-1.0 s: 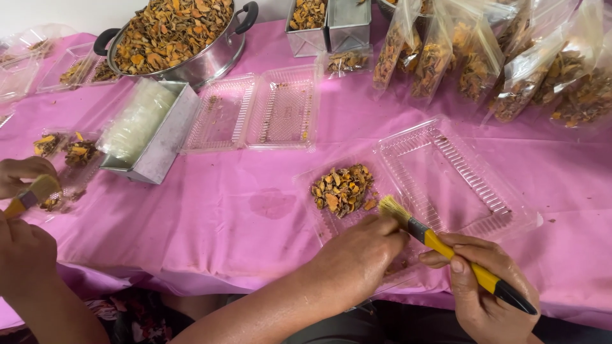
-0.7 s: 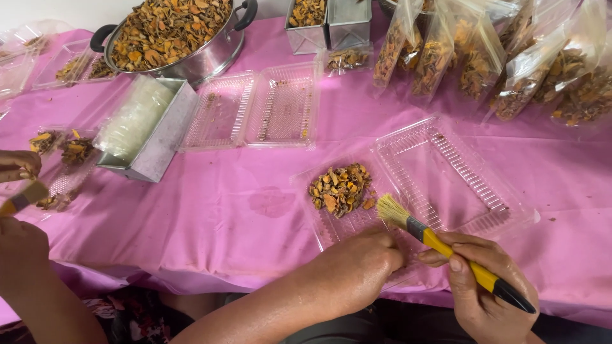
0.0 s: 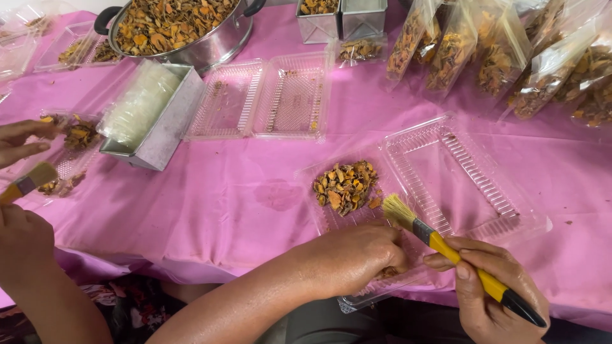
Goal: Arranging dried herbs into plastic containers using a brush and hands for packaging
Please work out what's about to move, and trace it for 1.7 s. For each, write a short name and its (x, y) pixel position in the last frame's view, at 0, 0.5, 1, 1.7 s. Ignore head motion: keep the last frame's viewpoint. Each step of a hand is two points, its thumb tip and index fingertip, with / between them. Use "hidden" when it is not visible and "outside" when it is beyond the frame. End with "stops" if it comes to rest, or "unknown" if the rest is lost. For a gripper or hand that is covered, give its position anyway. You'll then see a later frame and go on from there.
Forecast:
yellow-handled paintbrush: (461, 260) (461, 260) (509, 241) (490, 263)
small dried herb slice: hidden hidden (392, 259) (380, 202)
left hand: (379, 269)/(400, 279) (375, 277)/(372, 281) (387, 263)/(388, 272) (377, 193)/(381, 185)
right hand: (463, 262)/(460, 250) (462, 264)/(459, 248) (547, 257)/(539, 243) (511, 267)/(494, 256)

